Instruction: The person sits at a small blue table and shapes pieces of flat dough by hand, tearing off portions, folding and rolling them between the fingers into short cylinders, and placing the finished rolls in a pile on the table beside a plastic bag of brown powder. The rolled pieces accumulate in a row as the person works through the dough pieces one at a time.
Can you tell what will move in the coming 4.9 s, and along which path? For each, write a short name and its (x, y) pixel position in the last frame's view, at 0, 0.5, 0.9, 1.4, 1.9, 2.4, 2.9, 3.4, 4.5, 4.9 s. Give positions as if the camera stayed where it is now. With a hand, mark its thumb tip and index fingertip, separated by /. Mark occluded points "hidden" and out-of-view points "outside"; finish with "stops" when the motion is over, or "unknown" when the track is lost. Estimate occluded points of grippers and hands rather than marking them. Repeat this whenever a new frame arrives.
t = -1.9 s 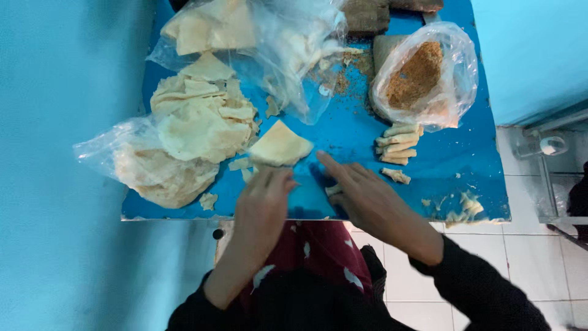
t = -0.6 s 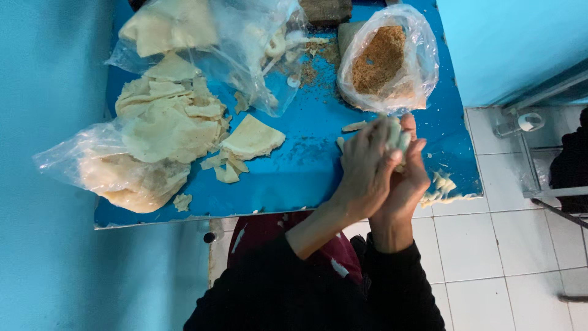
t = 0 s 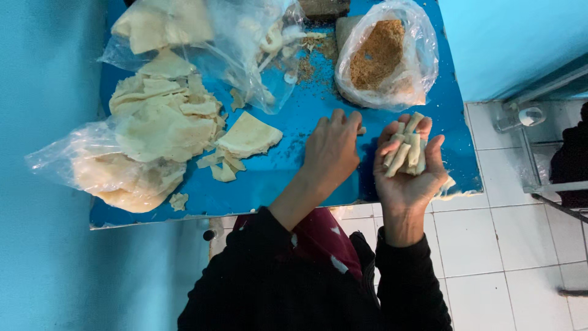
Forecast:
bunch of small dough rolls: (406, 147) (389, 168) (392, 243) (363, 227) hidden hidden hidden hidden hidden hidden
thin triangular dough wrapper: hidden hidden hidden hidden hidden hidden (256, 132) (269, 126) (290, 146) (302, 157)
left hand: (355, 138)/(355, 126) (353, 126)/(356, 117) (398, 249)/(420, 233) (258, 228)/(268, 219) (237, 243)/(245, 231) (213, 218)/(218, 207) (251, 150)/(245, 135) (268, 143)/(249, 119) (289, 157)/(291, 156) (306, 169)/(301, 157)
right hand: (447, 138)/(427, 121) (431, 153)/(407, 134) (409, 221)/(385, 206) (373, 204)/(360, 197) (362, 179)/(348, 179) (382, 219)/(372, 219) (273, 144)/(256, 115) (284, 131)/(275, 107) (310, 160)/(320, 134) (319, 166)/(333, 137)

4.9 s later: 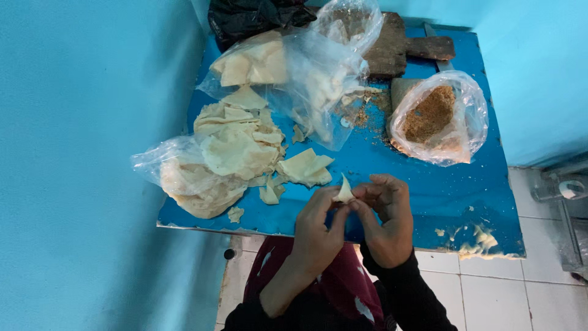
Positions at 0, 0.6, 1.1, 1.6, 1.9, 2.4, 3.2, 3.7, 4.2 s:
thin triangular dough wrapper: (344, 192) (351, 199) (353, 205) (351, 210) (351, 210) (359, 205) (360, 207) (405, 208) (369, 213)
flat pale dough piece: hidden hidden hidden hidden hidden hidden (348, 217) (326, 187) (295, 170)
left hand: (346, 204)/(343, 192) (346, 208)/(347, 203) (345, 210)/(348, 204) (344, 209)/(344, 211) (344, 208)/(343, 208) (358, 218)/(353, 211) (339, 209)/(341, 207) (311, 179)/(305, 173) (355, 226)/(360, 212)
right hand: (357, 204)/(374, 179) (363, 210)/(379, 186) (366, 209)/(384, 185) (366, 213)/(383, 190) (360, 221)/(382, 195) (371, 214)/(389, 195) (364, 217)/(385, 191) (425, 208)/(438, 186) (408, 225)/(415, 191)

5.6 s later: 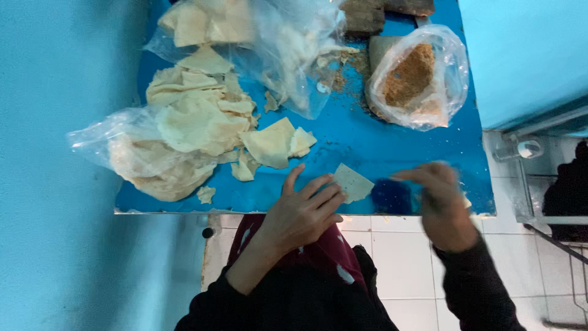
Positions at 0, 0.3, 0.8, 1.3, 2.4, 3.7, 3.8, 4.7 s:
left hand: (341, 220)/(343, 197) (343, 221)/(344, 199) (343, 218)/(344, 197) (342, 219)/(342, 198) (334, 216)/(345, 206) (328, 197)/(316, 189) (327, 195)/(317, 190) (333, 194)/(326, 193)
right hand: (430, 193)/(399, 179) (376, 186)/(343, 169) (395, 176)/(357, 165) (393, 195)/(351, 188) (441, 145)/(418, 138) (373, 162)/(381, 137) (350, 193)/(355, 171) (378, 199)/(379, 171)

